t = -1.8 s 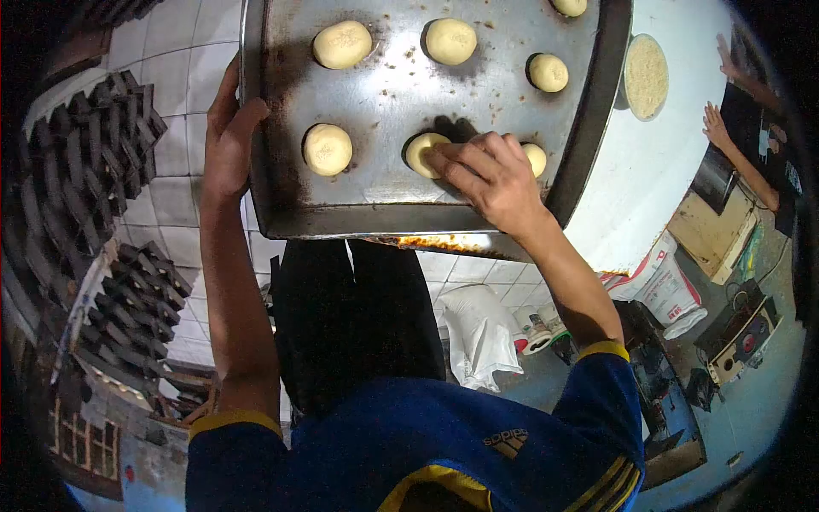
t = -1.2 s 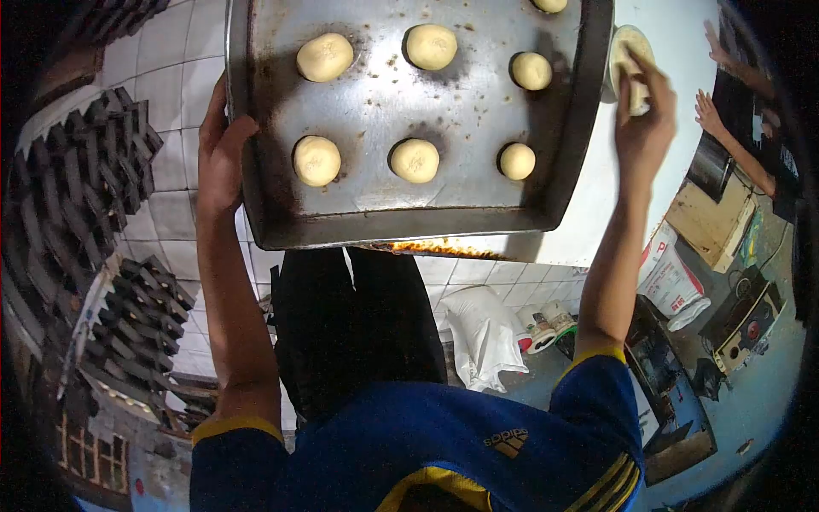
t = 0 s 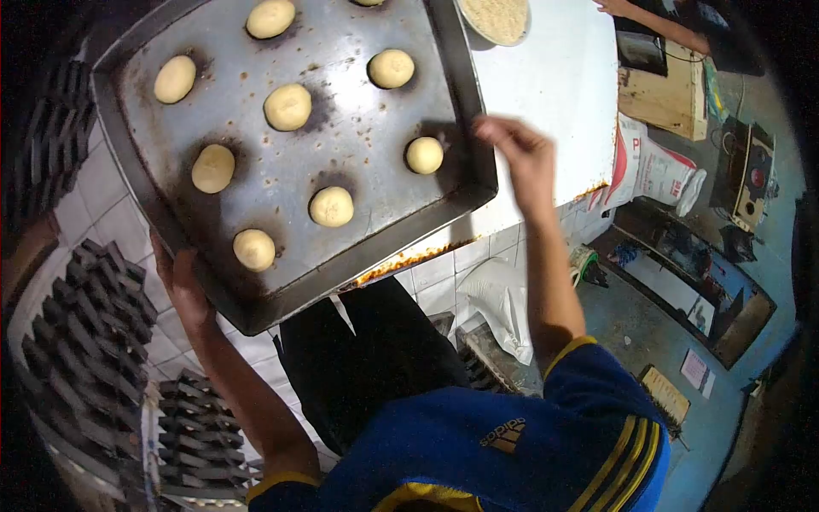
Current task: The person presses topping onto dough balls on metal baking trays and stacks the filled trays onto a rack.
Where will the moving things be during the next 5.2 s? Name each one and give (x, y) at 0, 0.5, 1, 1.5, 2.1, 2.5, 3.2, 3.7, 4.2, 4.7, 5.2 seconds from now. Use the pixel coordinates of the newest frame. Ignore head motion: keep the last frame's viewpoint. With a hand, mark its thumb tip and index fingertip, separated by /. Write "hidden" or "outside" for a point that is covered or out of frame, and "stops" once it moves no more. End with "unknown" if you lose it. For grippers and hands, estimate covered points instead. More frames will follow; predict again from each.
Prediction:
dark stained baking tray with dough balls: (288, 108) (285, 107) (284, 108) (285, 108) (270, 110) (243, 94) (86, 187) (90, 173) stops
shiny metal baking tray with dough balls: hidden hidden hidden hidden (272, 456) (272, 456) (272, 456) (272, 456) (252, 460) (273, 463) (293, 371)
left hand: (189, 246)/(169, 207) (190, 249)/(168, 212) (189, 249)/(168, 211) (198, 259)/(185, 224) (216, 300)/(191, 270) (311, 346)/(246, 323) (151, 299)/(142, 295) (183, 350)/(173, 354) (289, 438)/(286, 425) (323, 433)/(321, 430) (323, 286)/(313, 278)
right hand: (485, 129)/(482, 122) (440, 165)/(439, 153) (417, 194)/(435, 153) (392, 199)/(433, 144) (662, 135)/(661, 110) (606, 35)/(590, 22) (508, 23)/(486, 14) (441, 20)/(418, 20) (398, 126)/(391, 124) (412, 178)/(404, 177) (505, 136)/(488, 140)

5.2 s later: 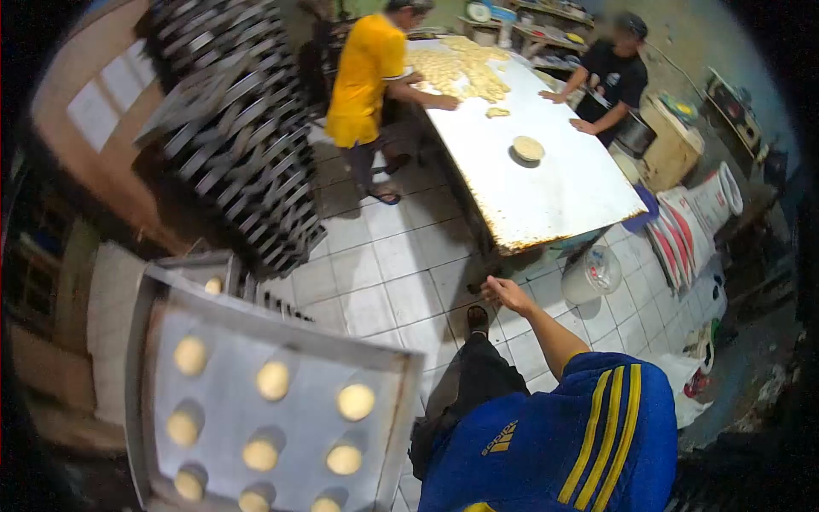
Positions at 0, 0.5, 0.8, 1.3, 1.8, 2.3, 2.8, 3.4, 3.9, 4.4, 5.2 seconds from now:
shiny metal baking tray with dough balls: (261, 453) (469, 198) (468, 201) (457, 225) (459, 221) (460, 210) (459, 206) (460, 213) (460, 214) (460, 209) (460, 205)
left hand: (324, 426)/(322, 422) (434, 242)/(424, 242) (441, 254)/(428, 256) (422, 269)/(413, 275) (416, 280)/(410, 280) (417, 264)/(407, 277) (424, 256)/(410, 269) (419, 266)/(410, 271) (418, 266)/(411, 272) (422, 261)/(411, 270) (425, 255)/(411, 266)
right hand: (487, 280)/(483, 291) (539, 170)/(536, 174) (528, 141)/(527, 143) (511, 152)/(513, 152) (503, 157)/(502, 160) (469, 207)/(461, 203) (469, 215)/(458, 202) (508, 154)/(511, 153) (509, 152)/(512, 151) (463, 165)/(460, 167) (444, 189)/(439, 172)

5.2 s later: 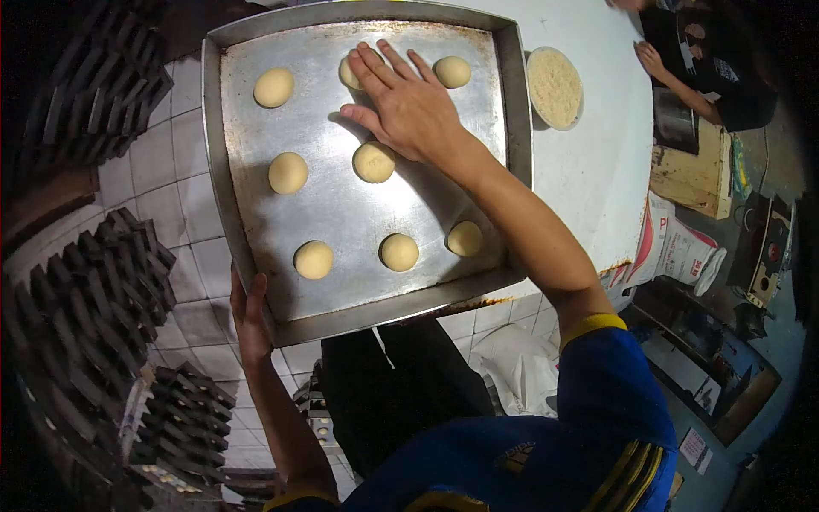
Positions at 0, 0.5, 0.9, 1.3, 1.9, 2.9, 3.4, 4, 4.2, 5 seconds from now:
right hand: (350, 107)/(358, 53) (557, 74)/(564, 72) (570, 94)/(568, 89) (486, 167)/(481, 153) (467, 189)/(472, 155) (549, 92)/(554, 84) (498, 76)/(496, 68) (451, 87)/(464, 54) (459, 80)/(469, 51) (560, 74)/(563, 70)

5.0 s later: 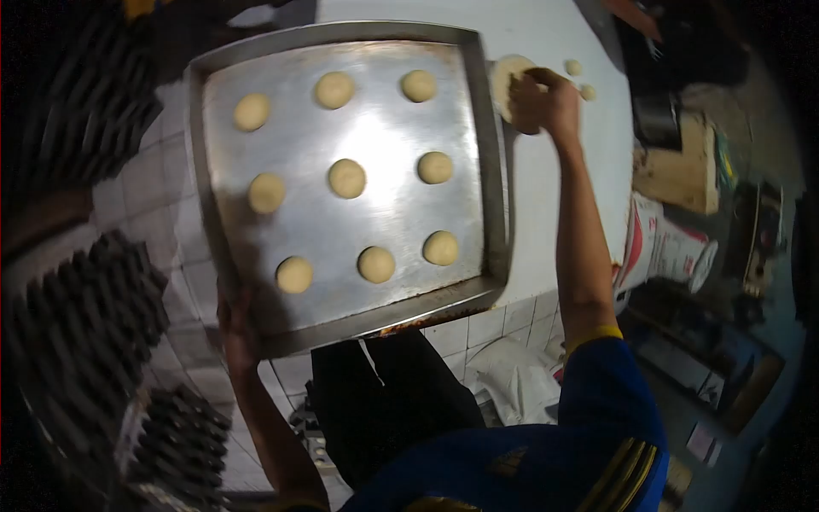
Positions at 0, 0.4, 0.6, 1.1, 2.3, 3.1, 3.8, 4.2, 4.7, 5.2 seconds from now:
shiny metal baking tray with dough balls: (347, 178) (338, 184) (332, 192) (325, 200) (334, 187) (326, 192) (335, 184) (342, 181) (327, 195) (298, 223)
right hand: (526, 79)/(529, 76) (309, 181)/(304, 170) (263, 198)/(257, 191) (271, 239)/(252, 197) (500, 81)/(494, 77) (248, 132)/(248, 113) (373, 59)/(382, 32) (522, 77)/(528, 72) (474, 128)/(468, 117) (299, 294)/(280, 292)

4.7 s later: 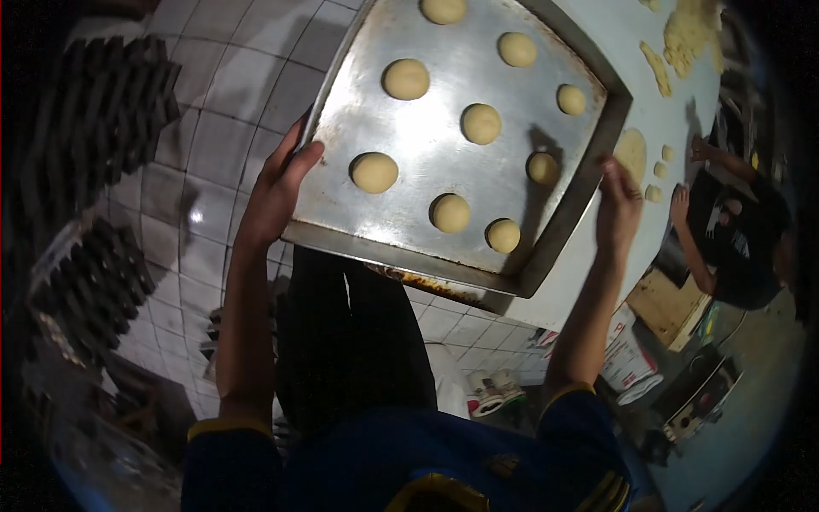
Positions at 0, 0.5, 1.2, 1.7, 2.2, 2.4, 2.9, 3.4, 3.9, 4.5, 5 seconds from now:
shiny metal baking tray with dough balls: (481, 124) (475, 125) (478, 124) (480, 124) (479, 123) (478, 123) (477, 121) (473, 122) (460, 120) (434, 111) (432, 111)
left hand: (318, 143)/(315, 120) (316, 145)/(315, 116) (319, 146)/(320, 114) (325, 145)/(318, 118) (329, 144)/(316, 120) (328, 145)/(308, 122) (330, 145)/(307, 124) (332, 146)/(306, 126) (318, 147)/(297, 129) (297, 145)/(290, 136) (298, 150)/(289, 132)
right hand: (609, 166)/(603, 154) (381, 193)/(367, 177) (396, 223)/(388, 159) (624, 165)/(628, 165) (588, 201)/(583, 193) (480, 233)/(479, 215) (457, 257)/(451, 213) (639, 176)/(646, 170) (655, 191)/(650, 186) (518, 246)/(525, 239) (494, 270)/(524, 238)

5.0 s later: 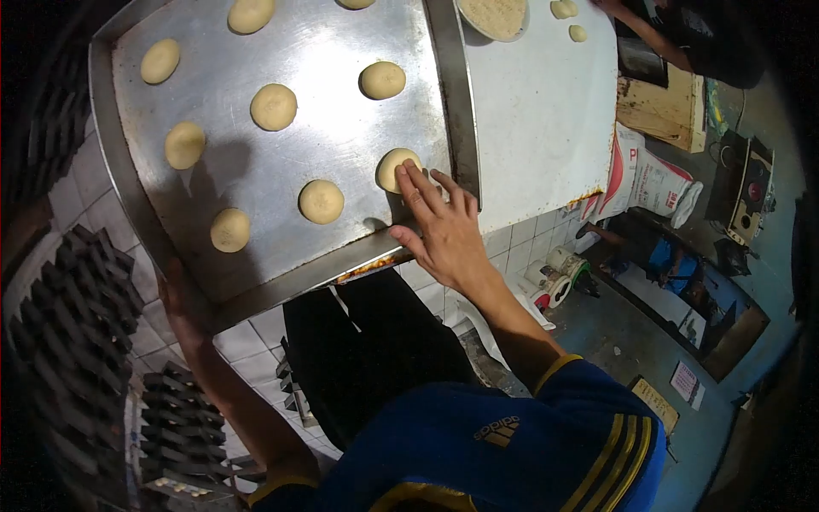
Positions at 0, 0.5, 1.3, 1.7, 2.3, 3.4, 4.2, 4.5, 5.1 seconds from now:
shiny metal baking tray with dough balls: (273, 108) (270, 108) (166, 200) hidden hidden hidden hidden hidden hidden
shiny metal baking tray with dough balls: hidden hidden (180, 487) (180, 487) (180, 487) (180, 487) (187, 501) outside hidden
left hand: (171, 267)/(167, 248) (180, 261)/(179, 243) (188, 440)/(191, 426) outside unknown
right hand: (393, 229)/(404, 172) (389, 226)/(415, 152) (652, 227)/(647, 177) (358, 416)/(297, 243) (108, 485)/(81, 418) (107, 462)/(107, 431) (187, 483)/(191, 463) (211, 474)/(214, 449) (345, 415)/(333, 388)

